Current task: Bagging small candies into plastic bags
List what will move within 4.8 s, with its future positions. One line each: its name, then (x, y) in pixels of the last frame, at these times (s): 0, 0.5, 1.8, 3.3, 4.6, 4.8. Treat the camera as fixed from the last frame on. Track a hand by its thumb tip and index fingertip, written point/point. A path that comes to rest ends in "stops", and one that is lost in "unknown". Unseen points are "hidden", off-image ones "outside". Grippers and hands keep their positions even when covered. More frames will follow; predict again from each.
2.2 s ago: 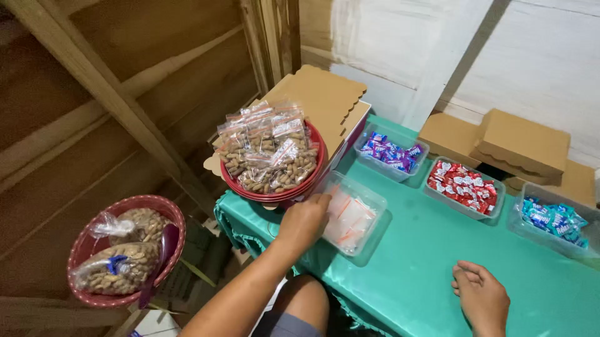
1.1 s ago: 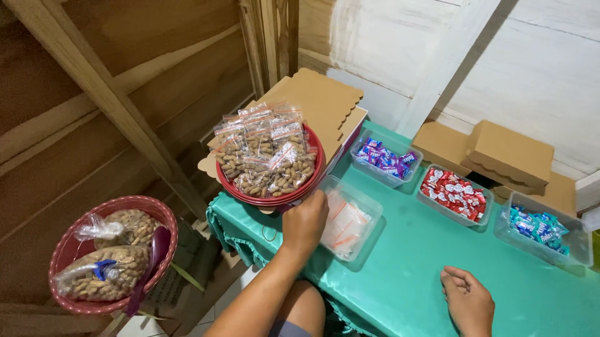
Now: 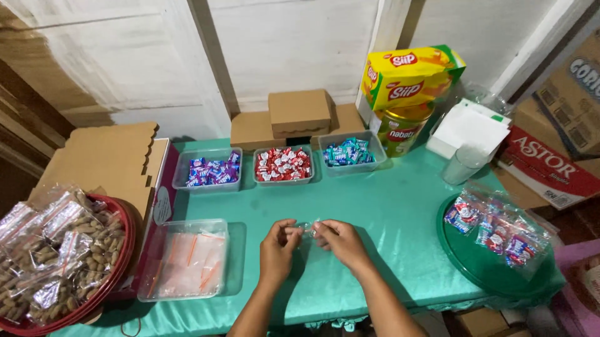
small clear zip bag: (307, 232) (310, 234) (302, 230) (303, 237) (303, 255) (301, 252)
left hand: (299, 231)/(295, 223) (296, 229)/(302, 230) (300, 232)/(302, 226) (290, 228)/(293, 222) (305, 239)/(305, 242) (303, 237)/(303, 239)
right hand: (317, 224)/(312, 230) (318, 223)/(314, 226) (306, 230)/(301, 224) (317, 224)/(310, 226) (309, 230)/(304, 235) (309, 229)/(308, 228)

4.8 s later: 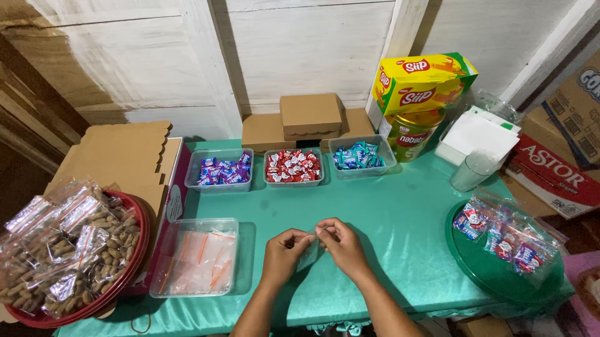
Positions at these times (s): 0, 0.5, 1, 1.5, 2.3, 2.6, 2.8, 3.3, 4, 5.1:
small clear zip bag: (309, 252) (311, 234) (313, 237) (307, 228) (310, 224) (313, 224) (314, 224) (312, 229) (303, 219) (306, 229)
left hand: (312, 238)/(312, 240) (309, 240)/(311, 237) (310, 240)/(314, 238) (310, 238)/(311, 240) (311, 240)/(313, 238) (311, 242)/(310, 244) (311, 243)/(310, 244) (300, 240)/(297, 246) (309, 238)/(304, 241) (288, 227)/(288, 219)

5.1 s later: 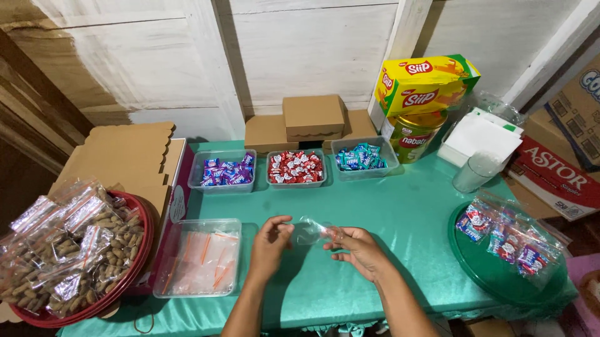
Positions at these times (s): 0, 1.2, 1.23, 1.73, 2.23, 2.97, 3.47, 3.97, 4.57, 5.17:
small clear zip bag: (308, 230) (316, 241) (317, 240) (316, 241) (311, 243) (308, 248) hidden hidden (308, 238) (309, 238)
purple wrapped candy: hidden hidden hidden hidden hidden hidden hidden (193, 160) (338, 227) (320, 227)
left hand: (290, 228)/(290, 220) (325, 250)/(317, 228) (325, 251)/(317, 229) (318, 248)/(314, 230) (319, 243)/(311, 225) (312, 246)/(311, 242) unknown
right hand: (330, 233)/(321, 231) (319, 241)/(319, 238) (319, 241)/(320, 238) (323, 234)/(320, 233) (325, 231)/(322, 230) (255, 189)/(252, 182) (206, 167)/(206, 163) (195, 161)/(192, 157) (337, 226)/(343, 219) (326, 224)/(329, 227)

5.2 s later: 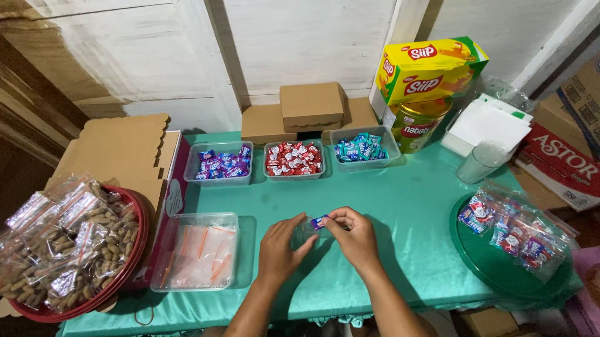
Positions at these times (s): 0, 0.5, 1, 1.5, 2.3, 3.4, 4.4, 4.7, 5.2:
small clear zip bag: (307, 233) (308, 235) (301, 238) (319, 233) (325, 242) (309, 241) (311, 244) (308, 243) (315, 236)
purple wrapped candy: (319, 222) (312, 231) (298, 241) (305, 237) (315, 245) (303, 247) hidden hidden hidden
teal wrapped candy: hidden hidden hidden hidden hidden (320, 230) (311, 241) (307, 244) (308, 239)
left hand: (316, 237)/(305, 216) (318, 241)/(311, 221) (312, 243)/(306, 222) (319, 241)/(310, 220) (326, 252)/(319, 230) (319, 247)/(311, 224) (320, 248)/(316, 225) (317, 247)/(315, 224) (319, 241)/(314, 222)
right hand: (325, 219)/(328, 222) (314, 230)/(311, 233) (310, 230)/(304, 236) (378, 164)/(379, 155) (381, 138)/(376, 140) (322, 233)/(323, 226) (315, 237)/(311, 239) (315, 237)/(311, 235) (322, 208)/(321, 206)

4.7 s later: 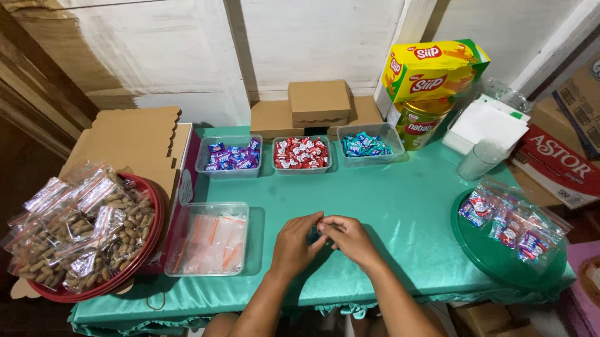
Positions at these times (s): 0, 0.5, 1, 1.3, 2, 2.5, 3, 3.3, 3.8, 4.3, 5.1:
small clear zip bag: (315, 233) (322, 226) (319, 216) (315, 213) (317, 222) (315, 229) (315, 228) (316, 228) (314, 230) (314, 227) (323, 227)
teal wrapped candy: (314, 234) (316, 229) (313, 223) (309, 220) (309, 226) (311, 232) hidden hidden hidden hidden (322, 241)
red and white wrapped candy: hidden hidden hidden (306, 137) (328, 189) (331, 219) (321, 223) (320, 224) (317, 226) stops
left hand: (323, 236)/(322, 214) (326, 230)/(321, 212) (324, 219)/(321, 204) (321, 216)/(318, 201) (322, 228)/(315, 210) (324, 235)/(315, 214) (326, 235)/(320, 213) (327, 236)/(322, 214) (326, 234)/(321, 215) (324, 237)/(321, 211) (330, 231)/(325, 221)
right hand: (321, 227)/(317, 225) (329, 200)/(327, 198) (304, 141)/(307, 136) (303, 142)/(302, 134) (333, 188)/(335, 186) (338, 217)/(340, 217) (329, 220)/(328, 220) (328, 223)/(327, 222) (327, 220)/(316, 222) (318, 231)/(316, 231) (329, 219)/(326, 216)

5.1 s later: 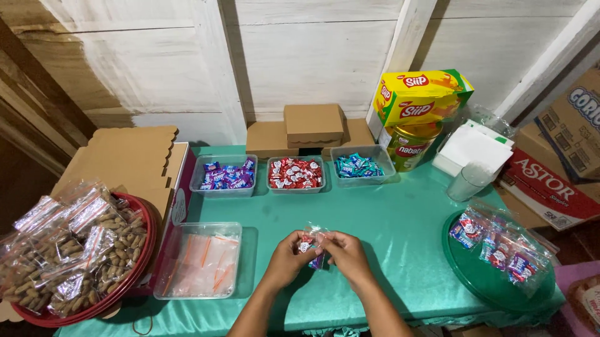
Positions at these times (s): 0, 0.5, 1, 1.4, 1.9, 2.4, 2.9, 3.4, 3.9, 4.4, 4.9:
small clear zip bag: (314, 246) (317, 241) (318, 244) (320, 245) (317, 251) stops
purple wrapped candy: (318, 261) (323, 252) (324, 256) (325, 256) (326, 259) (327, 260) stops
red and white wrapped candy: (305, 244) (308, 238) (307, 241) (307, 243) (308, 256) stops
left hand: (321, 251)/(316, 240) (315, 244)/(314, 236) (315, 246)/(316, 238) (313, 242)/(315, 245) (311, 241)/(311, 243) (304, 236)/(307, 237) stops

